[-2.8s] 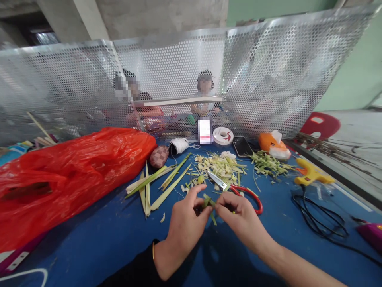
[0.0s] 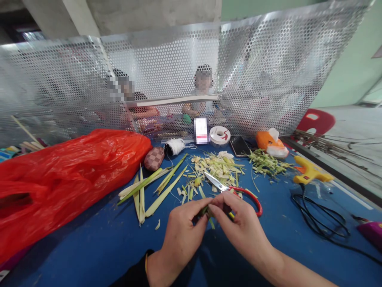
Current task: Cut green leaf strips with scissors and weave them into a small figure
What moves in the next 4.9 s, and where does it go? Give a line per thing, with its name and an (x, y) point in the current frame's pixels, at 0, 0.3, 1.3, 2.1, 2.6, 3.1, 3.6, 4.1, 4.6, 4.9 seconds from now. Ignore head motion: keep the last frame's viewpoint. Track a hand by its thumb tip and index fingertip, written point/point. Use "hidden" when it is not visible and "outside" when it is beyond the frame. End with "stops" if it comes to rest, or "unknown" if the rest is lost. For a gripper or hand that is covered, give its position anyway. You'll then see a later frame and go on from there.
green woven leaf-strip figure: (207, 210) (216, 215) (229, 240) (210, 222) (216, 226) (196, 197) (199, 198) (197, 194) (206, 203) (204, 201)
left hand: (204, 214)/(215, 199) (209, 222)/(223, 207) (240, 265)/(238, 253) (211, 205)/(218, 215) (218, 214)/(222, 227) (196, 193)/(202, 198) (207, 202)/(205, 192) (202, 197)/(202, 191) (208, 206)/(209, 200) (206, 206)/(205, 198)
right hand: (213, 204)/(215, 213) (213, 194)/(219, 210) (215, 197)/(217, 208) (215, 190)/(214, 201) (219, 194)/(225, 204) (224, 196)/(226, 206) (206, 214)/(212, 228) (203, 228)/(211, 243) (214, 203)/(216, 211) (223, 194)/(223, 201)

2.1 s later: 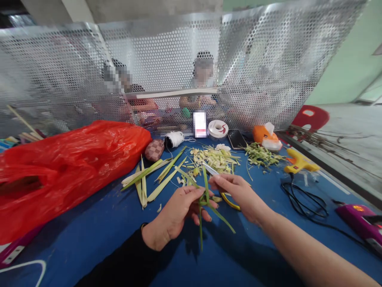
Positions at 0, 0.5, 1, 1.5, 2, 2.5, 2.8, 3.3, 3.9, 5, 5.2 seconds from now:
green woven leaf-strip figure: (206, 203) (212, 205) (194, 183) (196, 183) (195, 179) (203, 187) (201, 185) (198, 187) (205, 192) (209, 196) (203, 199)
left hand: (208, 188)/(214, 197) (213, 196)/(217, 207) (194, 179)/(199, 183) (204, 185)/(202, 178) (199, 182)/(199, 177) (205, 189)/(205, 184) (203, 189)/(202, 183) (206, 188)/(202, 190) (211, 195)/(208, 196) (209, 193)/(211, 203) (210, 208)/(209, 221)
right hand: (211, 175)/(210, 185) (214, 178)/(220, 187) (219, 179)/(220, 188) (203, 196)/(208, 208) (200, 208)/(206, 219) (210, 186)/(212, 194) (219, 179)/(218, 185) (217, 182)/(216, 188) (209, 185)/(208, 195) (213, 191)/(218, 199) (204, 199)/(203, 198)

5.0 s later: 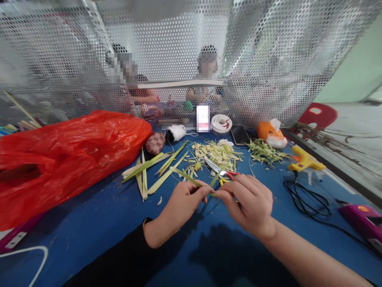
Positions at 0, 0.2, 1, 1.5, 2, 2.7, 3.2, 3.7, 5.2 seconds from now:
green woven leaf-strip figure: (211, 191) (205, 194) (209, 197) (212, 192) (214, 197) (204, 180) (203, 182) (202, 181) (209, 189)
left hand: (211, 188)/(212, 198) (211, 203)/(210, 215) (219, 204)/(217, 217) (214, 187)/(217, 200) (220, 196)/(217, 212) (209, 181)/(209, 177) (209, 183)/(210, 186) (207, 181)/(207, 183) (211, 185)/(211, 196)
right hand: (216, 186)/(220, 194) (206, 194)/(205, 192) (213, 187)/(209, 186) (209, 180)/(214, 192) (210, 183)/(218, 193) (200, 194)/(203, 204) (201, 198)/(207, 214) (200, 200)/(210, 215) (208, 182)/(209, 190)

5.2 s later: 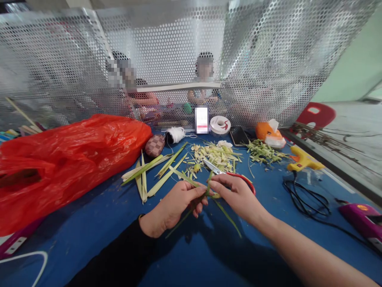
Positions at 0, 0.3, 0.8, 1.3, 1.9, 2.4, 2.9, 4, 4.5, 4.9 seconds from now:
green woven leaf-strip figure: (208, 191) (212, 195) (213, 197) (211, 194) (210, 199) (209, 203) (200, 181) stops
left hand: (210, 187)/(210, 197) (217, 195)/(212, 203) (217, 201)/(213, 205) (215, 194)/(216, 200) (211, 204)/(211, 217) (211, 217)/(207, 223) (203, 177)/(208, 181) (207, 183)/(206, 177) (207, 184)/(206, 179) (204, 179)/(205, 177)
right hand: (207, 184)/(208, 192) (208, 182)/(216, 193) (210, 180)/(218, 192) (222, 170)/(230, 153) (207, 191)/(206, 198) (209, 196)/(205, 202) (207, 185)/(212, 195) (203, 196)/(212, 209) (203, 197)/(211, 211) (210, 186)/(212, 180)

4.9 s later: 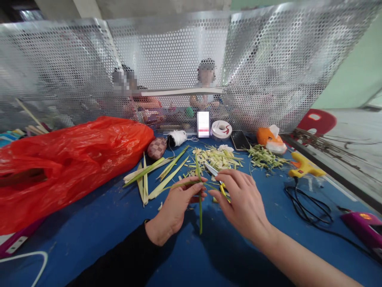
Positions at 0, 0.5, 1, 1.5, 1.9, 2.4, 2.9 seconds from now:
green woven leaf-strip figure: (201, 183) (199, 184) (215, 179) (217, 180) (211, 181) (208, 160) (204, 166)
left hand: (205, 183)/(206, 180) (206, 181)/(205, 184) (212, 201)/(214, 177) (188, 203)/(216, 185) (212, 178)/(206, 180) (213, 162)/(215, 155) (210, 165)/(211, 165)
right hand: (212, 189)/(214, 184) (213, 187)/(209, 184) (221, 179)/(215, 180) (222, 178)/(215, 180) (218, 181)/(211, 185) (217, 163)/(215, 171) (216, 167)/(215, 175)

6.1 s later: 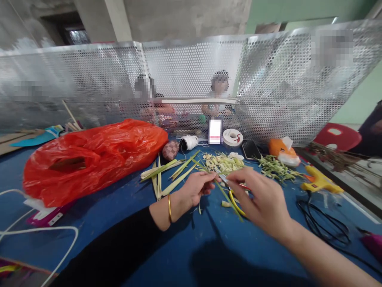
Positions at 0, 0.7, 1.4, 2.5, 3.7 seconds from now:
left hand: (218, 172)/(219, 178) (217, 171)/(217, 175) (227, 183)/(222, 189) (222, 174)/(220, 178) (216, 169)/(219, 172)
right hand: (231, 182)/(228, 183) (227, 175)/(231, 184) (220, 178)/(220, 184) (210, 198)/(204, 197) (230, 173)/(223, 174)

